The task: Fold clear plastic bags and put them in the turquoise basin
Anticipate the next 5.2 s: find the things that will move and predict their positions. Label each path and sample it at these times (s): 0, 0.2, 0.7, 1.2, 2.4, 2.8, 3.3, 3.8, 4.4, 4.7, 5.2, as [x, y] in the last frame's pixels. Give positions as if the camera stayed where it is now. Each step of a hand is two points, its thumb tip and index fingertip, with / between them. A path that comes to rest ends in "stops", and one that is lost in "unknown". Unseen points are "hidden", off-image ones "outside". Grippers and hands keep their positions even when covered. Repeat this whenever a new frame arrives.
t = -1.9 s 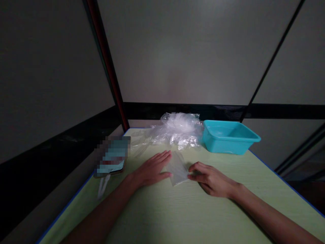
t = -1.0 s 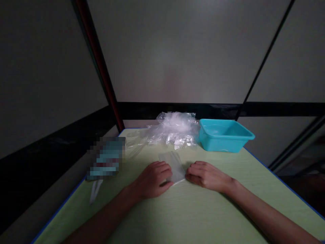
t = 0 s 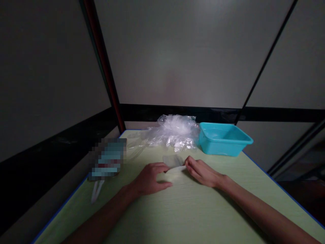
left hand: [170, 183]/[170, 174] [168, 169]/[168, 161] [166, 166]/[162, 155] [166, 166]/[162, 156] [175, 175]/[171, 160] [176, 175]/[171, 160] [174, 177]/[170, 159] [165, 172]/[170, 159] [166, 172]/[170, 163] [167, 165]/[167, 168] [171, 166]/[171, 166]
right hand: [186, 167]/[185, 169] [181, 155]/[181, 156] [179, 157]/[179, 152] [176, 159]/[173, 152] [171, 172]/[170, 157] [172, 171]/[170, 157] [171, 171]/[171, 156] [181, 167]/[181, 168] [180, 166]/[177, 167] [181, 159]/[179, 161] [178, 156]/[179, 151]

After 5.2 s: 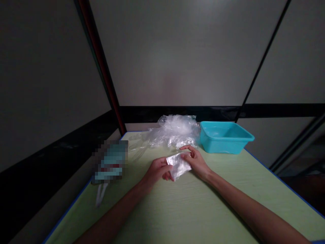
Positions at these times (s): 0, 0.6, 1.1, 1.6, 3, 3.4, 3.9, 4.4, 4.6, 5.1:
small folded clear plastic bag: [178, 165] [182, 153] [170, 162] [168, 162] [173, 163] [173, 162] [173, 161] [173, 160] [175, 158] [176, 156]
left hand: [174, 167]/[173, 167] [171, 165]/[170, 162] [168, 160]/[171, 161] [165, 156]/[173, 153] [172, 167]/[174, 159] [174, 170]/[175, 155] [173, 169]/[173, 151] [175, 168]/[173, 150] [175, 165]/[170, 155] [178, 165]/[168, 157]
right hand: [181, 156]/[181, 151] [184, 155]/[188, 144] [175, 172]/[168, 171] [184, 156]/[176, 146] [178, 157]/[173, 152] [177, 160]/[173, 151] [176, 161]/[173, 150] [176, 163]/[174, 149] [177, 160]/[176, 147] [179, 159]/[177, 146]

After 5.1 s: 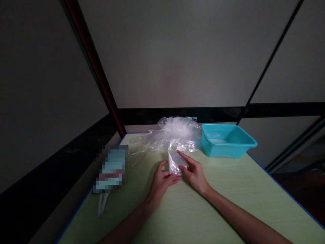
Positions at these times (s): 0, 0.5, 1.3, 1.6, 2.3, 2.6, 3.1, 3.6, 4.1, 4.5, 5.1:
small folded clear plastic bag: [177, 163] [177, 161] [222, 124] [227, 124] [227, 145] [220, 162] [215, 171] [213, 171] [212, 170] [213, 166] [215, 167]
turquoise plastic basin: [227, 140] [227, 140] [227, 140] [225, 139] [236, 154] [243, 169] [242, 170] stops
left hand: [178, 173]/[169, 163] [180, 176]/[169, 162] [204, 135]/[201, 139] [208, 135]/[205, 137] [205, 153]/[203, 154] [205, 163]/[205, 162] [205, 164]/[202, 165] [204, 163]/[203, 164] [203, 164]/[200, 164] stops
right hand: [180, 166]/[178, 152] [180, 165]/[179, 150] [225, 127]/[222, 116] [230, 126]/[227, 115] [232, 145]/[223, 137] [225, 159]/[210, 159] [217, 168]/[205, 172] [215, 168]/[203, 167] [216, 167]/[205, 164] [218, 161]/[209, 161] [221, 159]/[210, 160]

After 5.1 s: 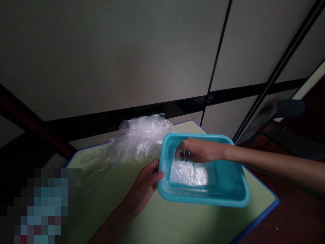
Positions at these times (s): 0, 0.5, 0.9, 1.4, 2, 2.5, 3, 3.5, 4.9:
small folded clear plastic bag: [183, 169] [184, 171] [185, 172] [186, 135] [186, 135] [186, 135] [186, 135] [186, 135] hidden
turquoise plastic basin: [203, 169] [204, 170] [206, 171] [200, 157] [193, 134] [191, 134] [190, 135] [191, 134] [194, 134]
left hand: [165, 173]/[163, 173] [166, 175]/[169, 170] [169, 177]/[174, 169] [169, 165]/[170, 164] [178, 137]/[172, 140] [176, 135]/[172, 137] [175, 134]/[172, 136] [174, 132]/[171, 137] unknown
right hand: [188, 158]/[178, 162] [190, 165]/[178, 171] [188, 168]/[175, 171] [202, 146]/[190, 148] [212, 129]/[209, 121] [208, 129]/[206, 122] [206, 128]/[204, 121] [207, 127]/[206, 120] unknown

